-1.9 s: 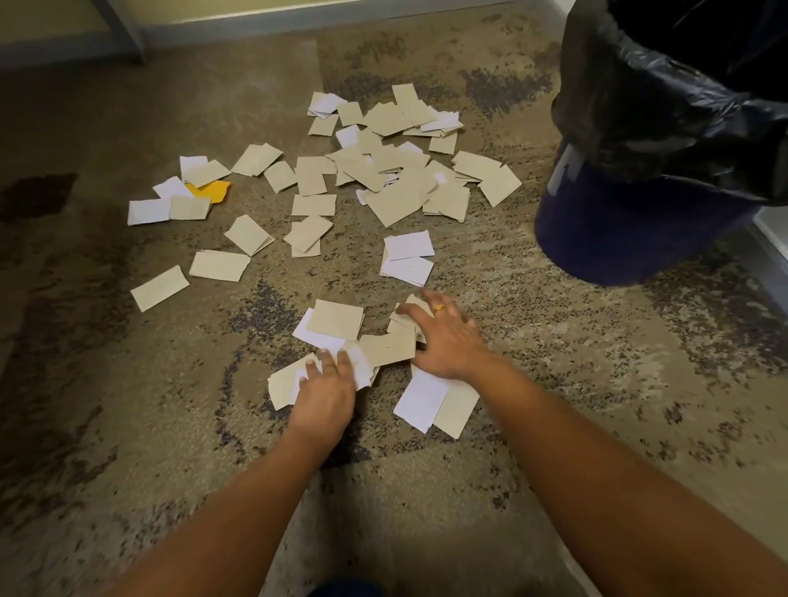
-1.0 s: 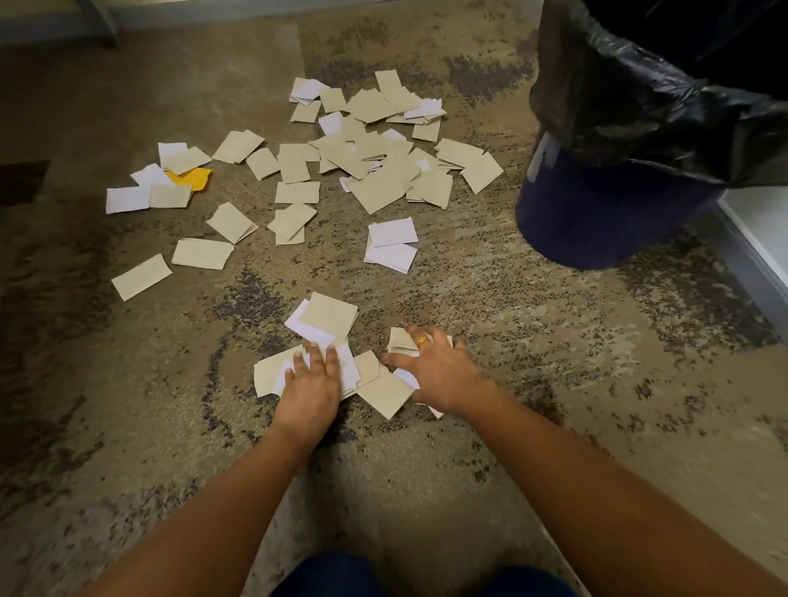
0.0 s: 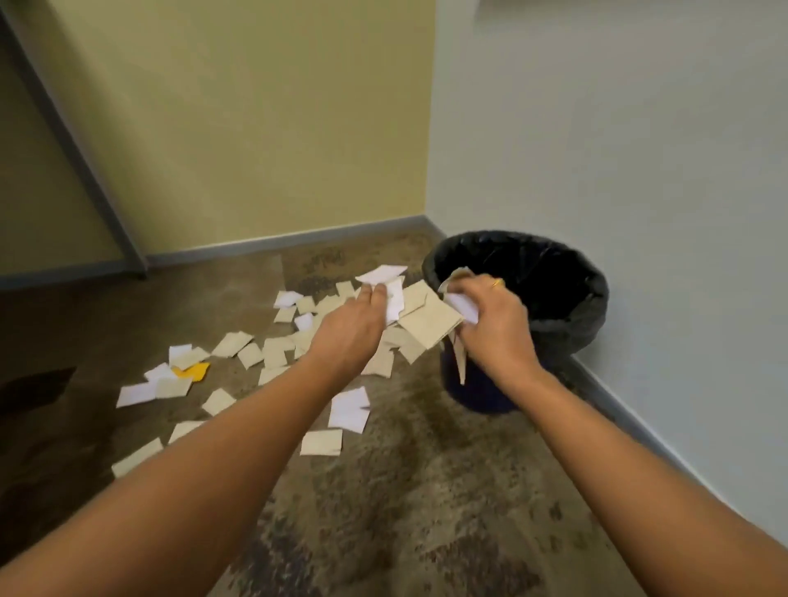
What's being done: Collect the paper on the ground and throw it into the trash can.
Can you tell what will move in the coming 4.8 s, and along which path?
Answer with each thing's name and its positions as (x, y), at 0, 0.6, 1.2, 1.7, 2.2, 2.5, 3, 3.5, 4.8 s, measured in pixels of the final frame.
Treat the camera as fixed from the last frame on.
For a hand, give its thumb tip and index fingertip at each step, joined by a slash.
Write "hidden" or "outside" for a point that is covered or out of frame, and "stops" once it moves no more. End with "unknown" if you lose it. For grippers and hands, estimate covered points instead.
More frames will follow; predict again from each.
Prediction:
bunch of white and beige paper scraps: (387, 295) (472, 257) hidden hidden hidden hidden hidden hidden hidden
small bunch of beige and white paper scraps: (461, 308) (542, 277) hidden hidden hidden hidden hidden hidden hidden
bunch of mostly white paper scraps: (350, 410) (350, 410) (350, 410) (350, 410) (350, 410) (337, 391) (341, 373) stops
left hand: (365, 309)/(377, 274) (473, 261)/(485, 241) (521, 305)/(497, 274) (448, 348)/(431, 318) (358, 441)/(340, 412) (320, 404)/(305, 382) (300, 394)/(285, 381) (297, 402)/(284, 391) (294, 403)/(284, 390)
right hand: (458, 314)/(446, 284) (527, 271)/(547, 241) (545, 278)/(535, 267) (451, 333)/(446, 328) (358, 432)/(354, 405) (336, 413)/(331, 387) (339, 393)/(340, 373) stops

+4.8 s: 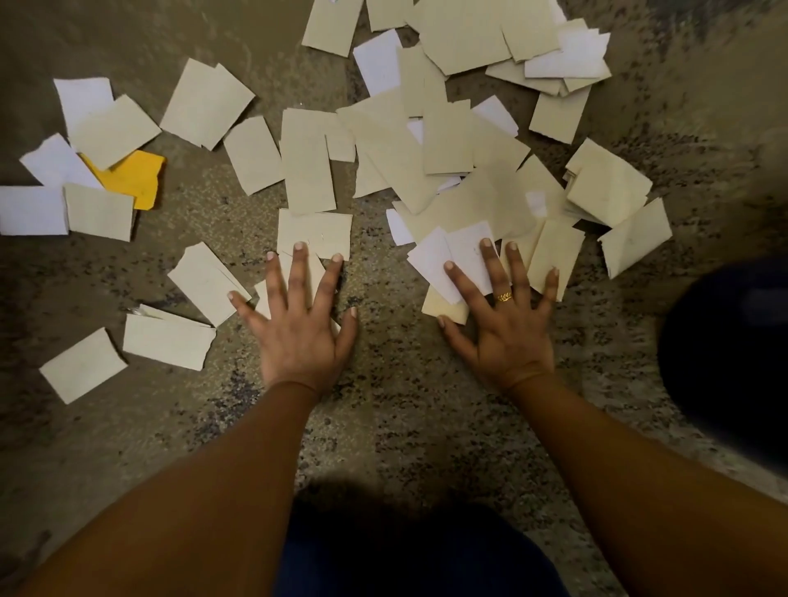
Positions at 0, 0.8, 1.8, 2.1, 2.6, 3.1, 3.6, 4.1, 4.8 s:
small bunch of beige paper scraps: (293, 289) (291, 301) (289, 298) (288, 303) (288, 342) hidden hidden hidden hidden
bunch of mostly white paper scraps: (452, 261) (453, 266) (457, 270) (455, 281) (536, 309) hidden outside hidden hidden
left hand: (349, 304)/(330, 256) (368, 349)/(310, 255) (292, 319)/(306, 262) (277, 318)/(308, 270) (264, 368)/(377, 238) unknown
right hand: (440, 313)/(451, 258) (422, 314)/(475, 205) (465, 296)/(442, 243) (473, 293)/(452, 260) (582, 343)/(536, 265) unknown

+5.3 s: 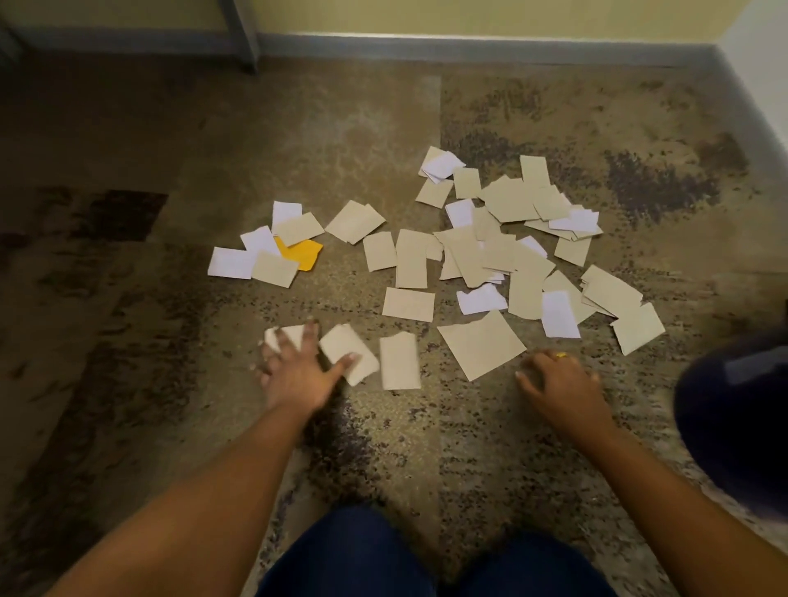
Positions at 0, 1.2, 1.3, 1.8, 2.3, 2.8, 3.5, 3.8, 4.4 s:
bunch of beige paper scraps: (323, 350) (412, 352) (412, 353) (412, 356) (415, 355) (431, 330) (743, 326) outside outside
bunch of large beige paper scraps: (619, 304) (552, 302) (525, 307) (472, 341) (466, 347) (563, 292) outside outside outside
left hand: (354, 349)/(305, 314) (429, 362)/(397, 304) (429, 362)/(398, 304) (430, 362)/(395, 328) (429, 359)/(413, 340) (447, 330)/(421, 311) (758, 337)/(702, 278) outside/(787, 322) outside
right hand: (518, 366)/(523, 358) (515, 302)/(553, 277) (491, 313)/(529, 280) (465, 338)/(491, 309) (468, 347)/(493, 331) (568, 296)/(607, 271) outside outside outside

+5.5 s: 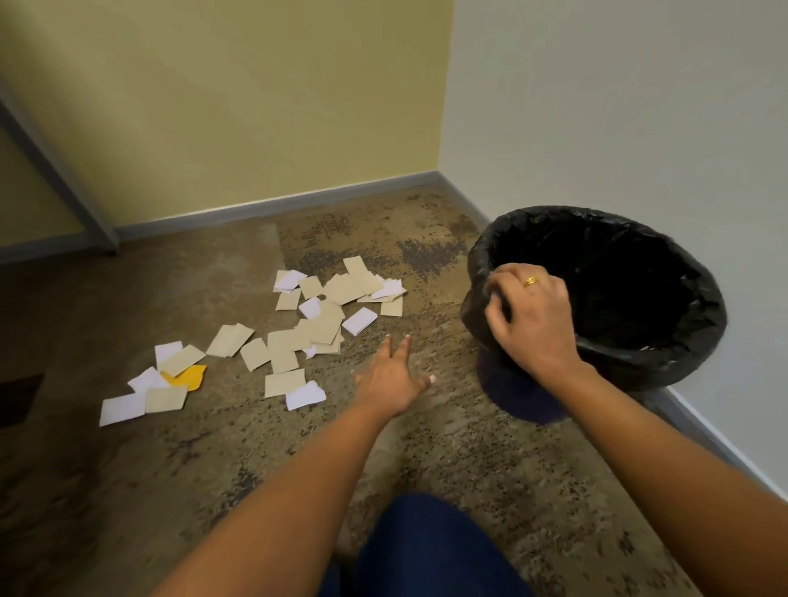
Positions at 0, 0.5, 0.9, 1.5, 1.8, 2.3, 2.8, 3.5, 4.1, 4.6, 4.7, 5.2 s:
bunch of yellow, white and beige paper scraps: (170, 379) (170, 379) (170, 379) (170, 380) (169, 379) (178, 389) (242, 408) (248, 410) (263, 430) (277, 454) (278, 455) (284, 464)
bunch of mostly beige paper scraps: (319, 330) (319, 330) (319, 330) (319, 330) (319, 330) (319, 330) (319, 330) (304, 347) (333, 380) (335, 407) (331, 413) (327, 413)
left hand: (435, 372)/(406, 328) (297, 405)/(272, 380) (212, 386)/(180, 373) (222, 375)/(192, 365) (221, 377)/(198, 365) (206, 347)/(185, 342) (264, 377)/(246, 364) (275, 380)/(256, 372) (290, 400)/(278, 400) (291, 472)/(286, 405) (286, 470)/(286, 408) (284, 445)/(281, 431)
right hand: (495, 296)/(491, 287) (355, 389)/(354, 369) (284, 393)/(288, 368) (280, 393)/(281, 369) (284, 386)/(286, 367) (286, 389)/(289, 371) (287, 388)/(294, 372) (268, 342)/(279, 321) (302, 383)/(309, 360) (317, 442)/(318, 378) (317, 438)/(319, 378) (333, 403)/(326, 391)

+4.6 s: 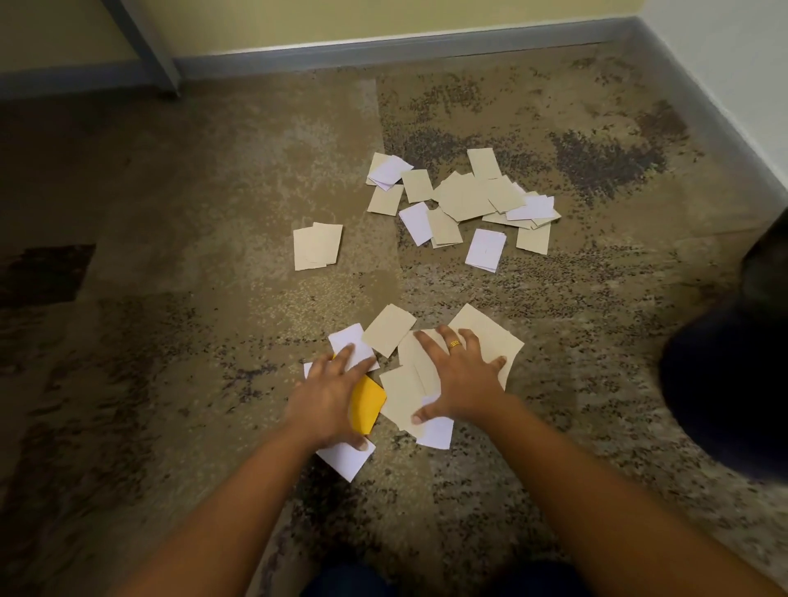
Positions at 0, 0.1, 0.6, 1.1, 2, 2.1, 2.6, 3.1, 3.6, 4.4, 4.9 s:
bunch of yellow, white and beige paper scraps: (351, 404) (352, 405) (358, 414) (365, 363) outside outside outside stops
bunch of mostly beige paper scraps: (433, 367) (428, 374) (421, 371) (469, 324) outside outside hidden hidden hidden hidden hidden
handful of beige paper scraps: hidden hidden hidden (439, 404) (439, 404) (439, 404) (439, 404) (439, 404) (439, 404) (409, 375) (417, 397)
handful of beige and white paper scraps: hidden hidden hidden (500, 391) (500, 391) (500, 391) (500, 391) (500, 391) (500, 391) (468, 378) (451, 385)
left hand: (372, 448)/(371, 353) (365, 442)/(371, 357) (364, 406)/(361, 384) (373, 350)/(354, 334) outside outside outside outside (577, 406)/(553, 330) (426, 420)/(402, 322) (426, 407)/(415, 348)
right hand: (409, 417)/(418, 326) (409, 411)/(420, 326) (435, 366)/(425, 344) (494, 324)/(473, 296) outside outside outside outside outside (447, 422)/(440, 322) (443, 406)/(436, 354)

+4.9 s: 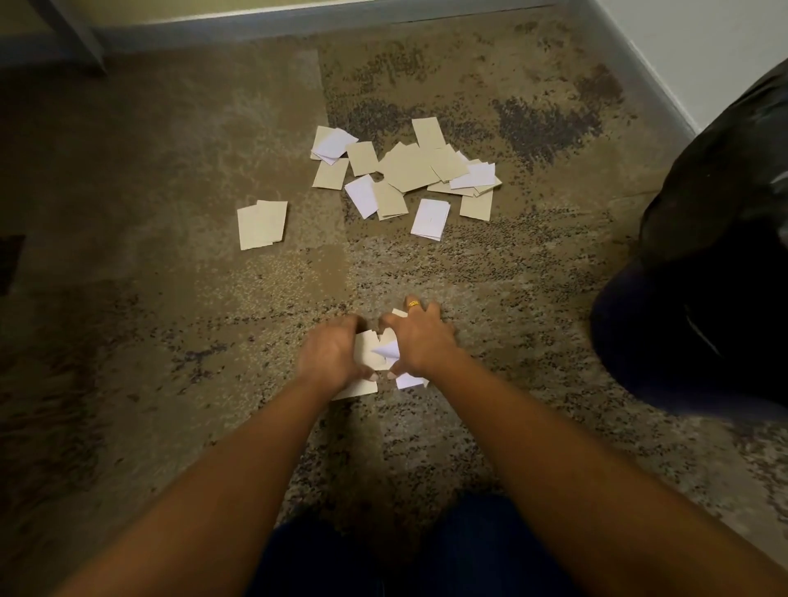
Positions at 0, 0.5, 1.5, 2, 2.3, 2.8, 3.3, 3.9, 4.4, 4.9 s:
handful of beige paper scraps: (362, 363) (365, 369) outside outside outside hidden hidden hidden hidden hidden
handful of beige and white paper scraps: (399, 351) (402, 356) outside outside outside hidden hidden hidden hidden hidden
small stack of beige paper scraps: (262, 224) (262, 224) (262, 224) (262, 224) (262, 224) (262, 224) (262, 224) (263, 222) (321, 218) (281, 271)
pile of beige and white paper scraps: (436, 169) (436, 169) (436, 169) (436, 169) (436, 169) (436, 169) (436, 169) (432, 168) (415, 188) (363, 280)
left hand: (375, 373)/(364, 319) (378, 370)/(371, 334) outside outside outside (604, 265)/(561, 191) (363, 258)/(332, 220) (325, 211)/(290, 187) (390, 232)/(373, 202) (336, 261)/(314, 241)
right hand: (391, 371)/(384, 322) (413, 353)/(396, 338) outside outside outside outside (437, 267)/(437, 261) (435, 180)/(464, 149) (407, 222)/(413, 191) (360, 294)/(350, 268)

